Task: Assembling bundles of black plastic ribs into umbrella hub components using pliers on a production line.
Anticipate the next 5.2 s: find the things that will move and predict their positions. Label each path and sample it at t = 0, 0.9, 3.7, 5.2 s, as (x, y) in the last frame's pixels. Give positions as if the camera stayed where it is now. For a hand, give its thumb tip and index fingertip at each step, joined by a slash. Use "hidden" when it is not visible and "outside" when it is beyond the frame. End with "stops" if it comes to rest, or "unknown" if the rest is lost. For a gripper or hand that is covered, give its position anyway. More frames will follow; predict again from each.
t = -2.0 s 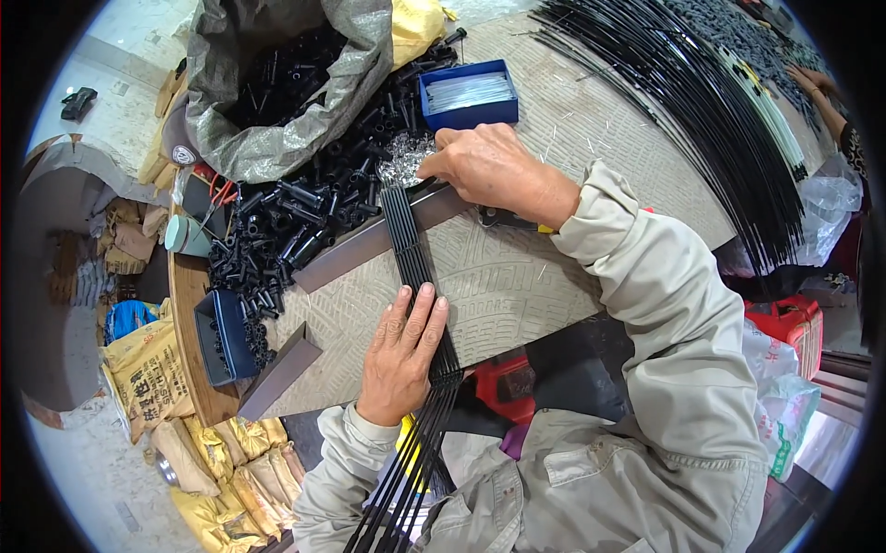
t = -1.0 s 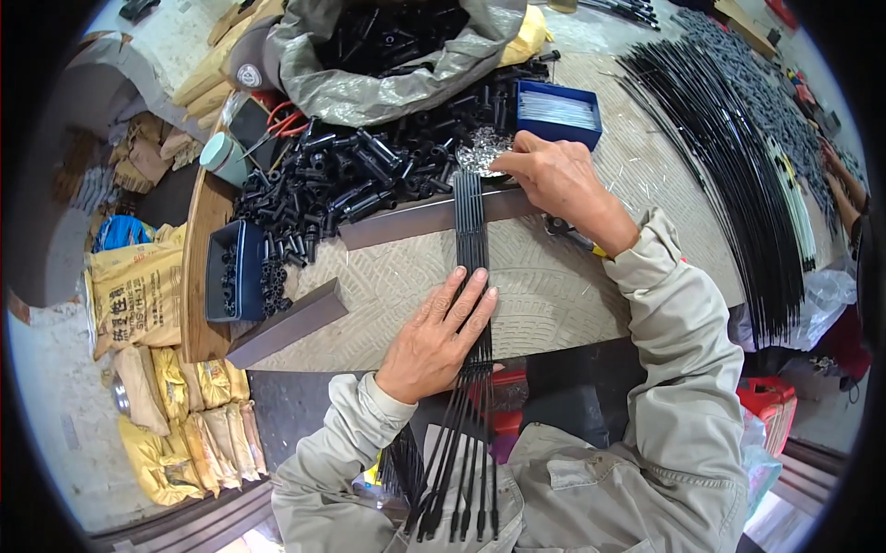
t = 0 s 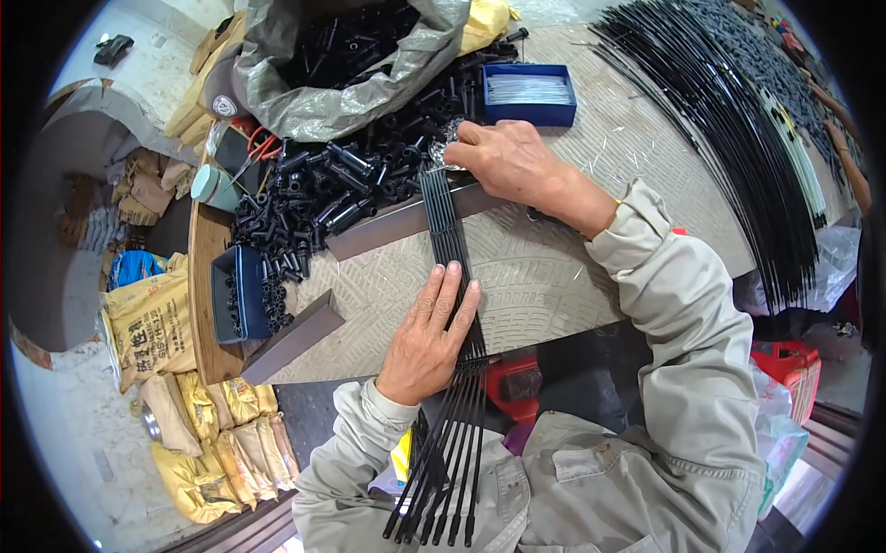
bundle of black umbrella ribs: (469, 353) (470, 349) (477, 372) (478, 287)
thin silver wire: (440, 169) (440, 170) (443, 192) hidden
left hand: (450, 330)/(475, 285) (498, 369)/(475, 290) (510, 385)/(486, 310) (506, 339)/(489, 278)
right hand: (466, 159)/(455, 158) (471, 160)/(459, 157) (478, 174)/(466, 177) (536, 67)/(537, 66)

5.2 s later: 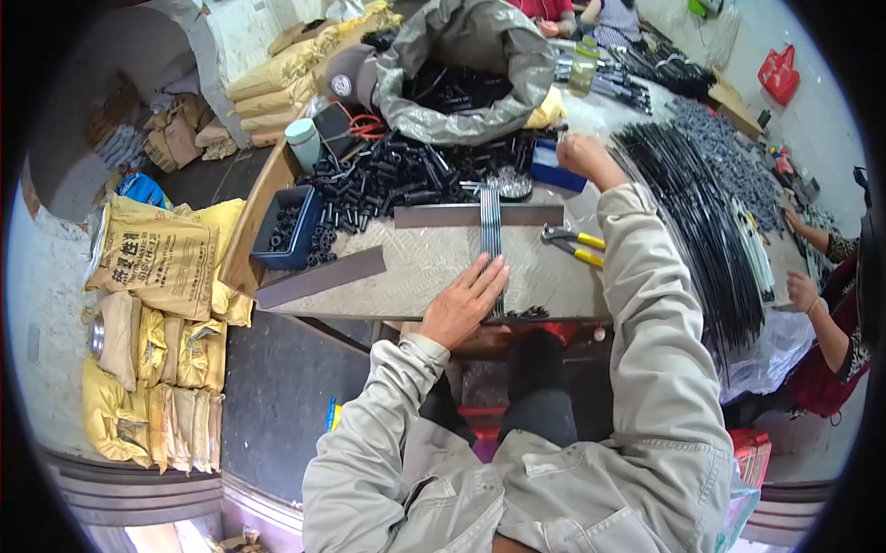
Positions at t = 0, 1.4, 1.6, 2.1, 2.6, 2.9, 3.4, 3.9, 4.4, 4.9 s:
bundle of black umbrella ribs: (494, 276) (512, 317) (504, 312) (495, 308) (499, 314) (500, 325) (516, 345) (569, 385) (483, 380) (488, 401)
thin silver wire: hidden (538, 273) (536, 273) (529, 263) (525, 277) (500, 283) (484, 298) (475, 305) (470, 310) (480, 372)
left hand: (502, 327)/(506, 269) (528, 287)/(543, 255) (526, 287)/(541, 261) (520, 284)/(539, 259) (532, 306)/(543, 264) (533, 322)/(539, 279) (497, 319)/(515, 284) (462, 332)/(439, 311) (479, 396)/(481, 383) (467, 425)/(458, 412)
right hand: (567, 151)/(568, 151) (569, 297)/(553, 273) (586, 285)/(556, 272) (566, 272)/(546, 258) (563, 279)/(559, 267) (545, 302)/(530, 276) (588, 420)/(577, 409) (716, 474)/(718, 455) (486, 444)/(478, 434) (483, 435)/(474, 424)

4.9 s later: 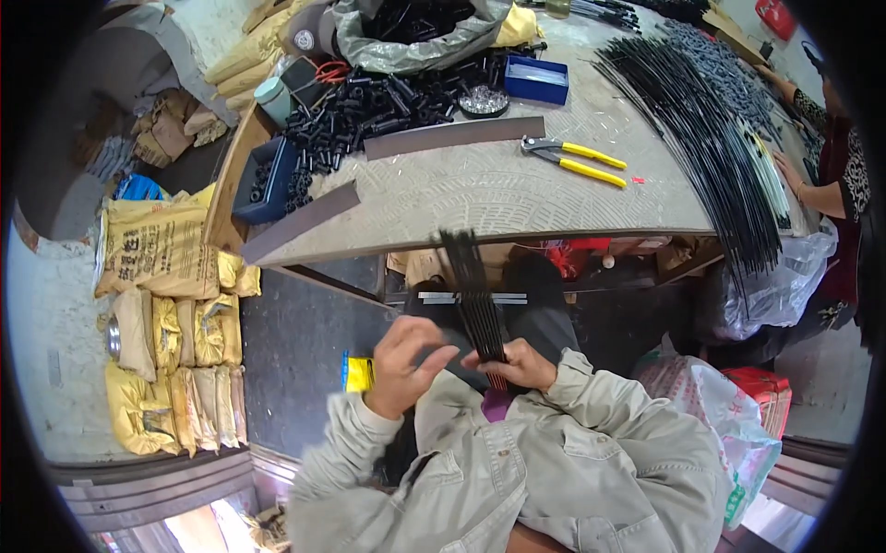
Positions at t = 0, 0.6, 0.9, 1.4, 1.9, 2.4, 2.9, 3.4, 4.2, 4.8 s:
bundle of black umbrella ribs: (485, 332) (470, 406) (477, 370) (481, 373) (483, 377) (488, 358) (488, 392) (500, 388) stops
thin silver wire: (473, 294) (428, 298) (463, 269) (470, 265) (463, 275) (485, 265) (453, 270) (474, 266) stops
thin silver wire: (473, 301) (425, 306) (461, 278) (470, 273) (463, 282) (482, 274) (450, 278) (471, 273) stops
left hand: (454, 355)/(443, 341) (499, 363)/(505, 327) (475, 289)/(484, 298) (484, 285)/(491, 300) (487, 295)/(492, 312) (495, 286)/(500, 302) (484, 297)/(485, 309) (482, 284)/(487, 300) stops
right hand: (482, 370)/(471, 359) (496, 351)/(437, 375) (407, 85)/(418, 79) outside (495, 263)/(488, 242) (457, 440)/(441, 435) (480, 316)/(464, 308) outside (521, 345)/(513, 329) (512, 345)/(508, 335)

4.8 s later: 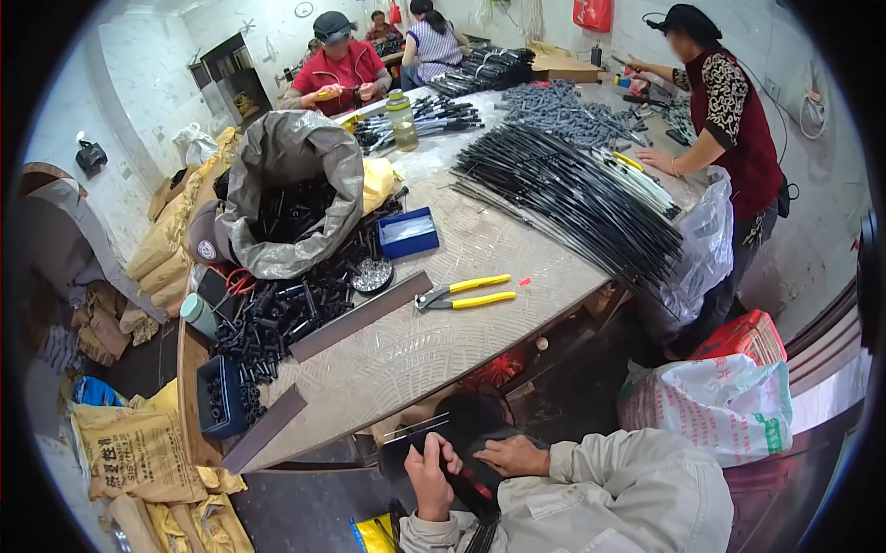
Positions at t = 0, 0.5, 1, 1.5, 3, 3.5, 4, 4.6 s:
bundle of black umbrella ribs: (485, 509) (481, 509) (480, 509) (480, 531) (472, 507) (472, 505) (470, 521) (459, 517)
thin silver wire: (417, 424) (414, 429) (410, 429) (413, 428) (405, 437) (409, 431) (408, 433) (396, 428)
long black plastic runner hub: hidden hidden hidden hidden (444, 416) (439, 397) (433, 377) hidden
left hand: (431, 435)/(443, 448) (430, 439)/(442, 449) (431, 444)/(442, 456) (429, 440)/(440, 452) (405, 445)/(432, 433) (425, 437)/(442, 423) (414, 445)/(428, 432) (407, 439)/(422, 425)
right hand: (488, 462)/(480, 456) (485, 464)/(479, 457) (489, 415)/(470, 406) (461, 534)/(437, 527) (425, 429)/(428, 425) (434, 419)/(425, 416) (412, 387)/(400, 384) (328, 293)/(319, 293)

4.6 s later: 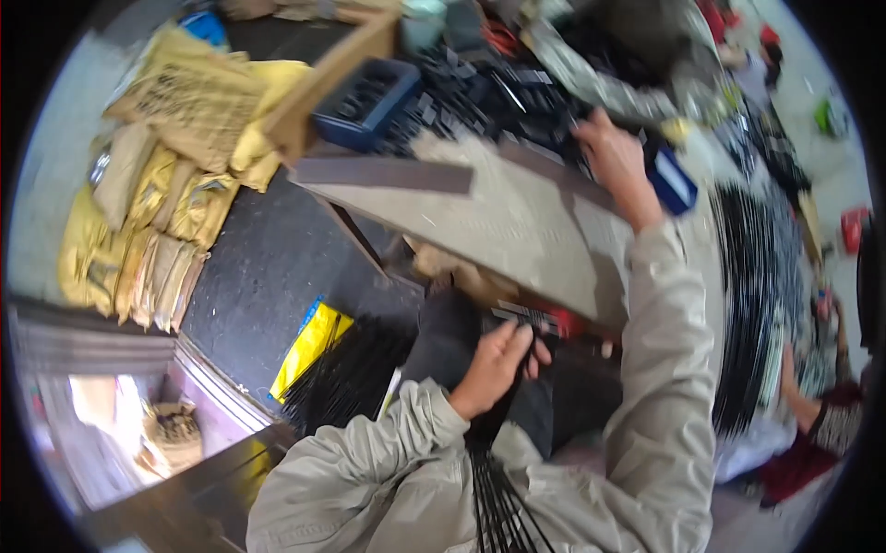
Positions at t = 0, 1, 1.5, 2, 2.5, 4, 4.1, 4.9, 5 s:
bundle of black umbrella ribs: (482, 435) (492, 434) (508, 442) (509, 453) (517, 456) (528, 447) stops
thin silver wire: (526, 310) (519, 311) (540, 328) (562, 345) (569, 366) stops
thin silver wire: (523, 319) (514, 320) (535, 337) (557, 353) (564, 374) stops
long black plastic runner hub: hidden (577, 304) (620, 309) (612, 323) (600, 326) (591, 340) (591, 338) (601, 342) (602, 343)
short black plastic notched hub: hidden (552, 294) (577, 318) (574, 320) (563, 328) (564, 331) (564, 330) (565, 345) (564, 346)
left hand: (527, 331)/(545, 332) (527, 327)/(537, 330) (538, 332)/(547, 343) (543, 359)/(540, 357) (551, 377)/(551, 348) (557, 384)/(555, 350) (557, 383)/(555, 349) (552, 380)/(544, 357) (552, 380)/(545, 358)
right hand: (586, 144)/(578, 134) (551, 308)/(546, 284) (585, 313)/(577, 294) (581, 320)/(571, 301) (568, 324)/(560, 311) (574, 325)/(558, 313) (574, 324)/(558, 312) (570, 340)/(564, 325) (568, 344)/(563, 328)

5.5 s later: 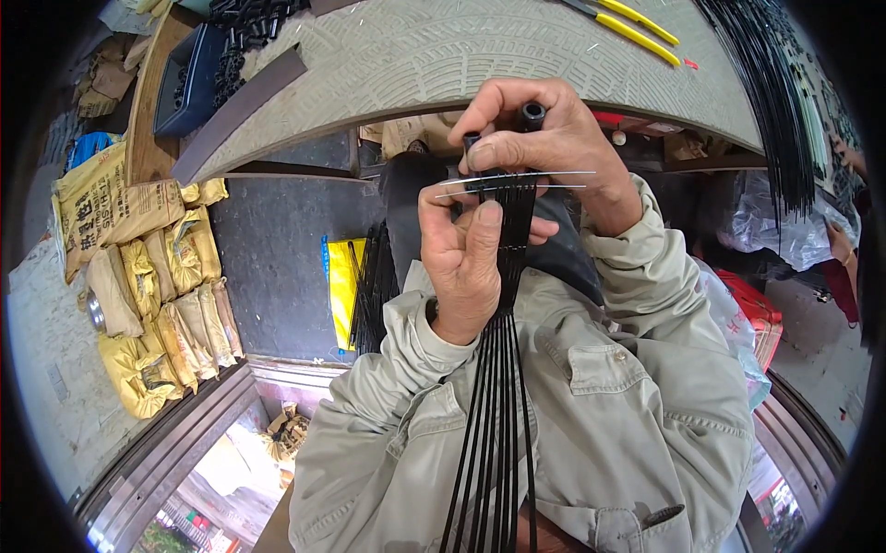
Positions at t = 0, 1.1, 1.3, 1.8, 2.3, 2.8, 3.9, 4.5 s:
bundle of black umbrella ribs: (504, 310) (492, 305) (494, 304) (502, 304) (506, 303) (502, 307) (487, 319) (486, 323)
thin silver wire: (518, 174) (480, 151) (480, 156) (483, 165) (472, 170) (471, 156) (513, 163) (486, 178)
thin silver wire: (512, 187) (480, 165) (481, 168) (482, 178) (471, 182) (474, 166) (491, 177) (491, 185)
long black plastic runner hub: (532, 118) (547, 180) (530, 186) (522, 207) (521, 210) (516, 200) (466, 101) (448, 121)
short black plastic notched hub: (475, 158) (437, 153) (445, 153) (435, 152) (423, 170) (438, 165) (472, 158) (457, 175)
left hand: (488, 203)/(474, 178) (460, 188)/(441, 163) (457, 192)/(436, 165) (444, 193)/(438, 166) (416, 200)/(420, 172) (446, 197)/(440, 162) (477, 184)/(476, 147) (465, 195)/(459, 157)
right hand: (469, 155)/(461, 137) (498, 173)/(494, 152) (475, 205)/(473, 186) (464, 208)/(463, 191) (463, 213)/(461, 197) (464, 204)/(459, 195) (473, 136)/(426, 76) (466, 164)/(419, 82)

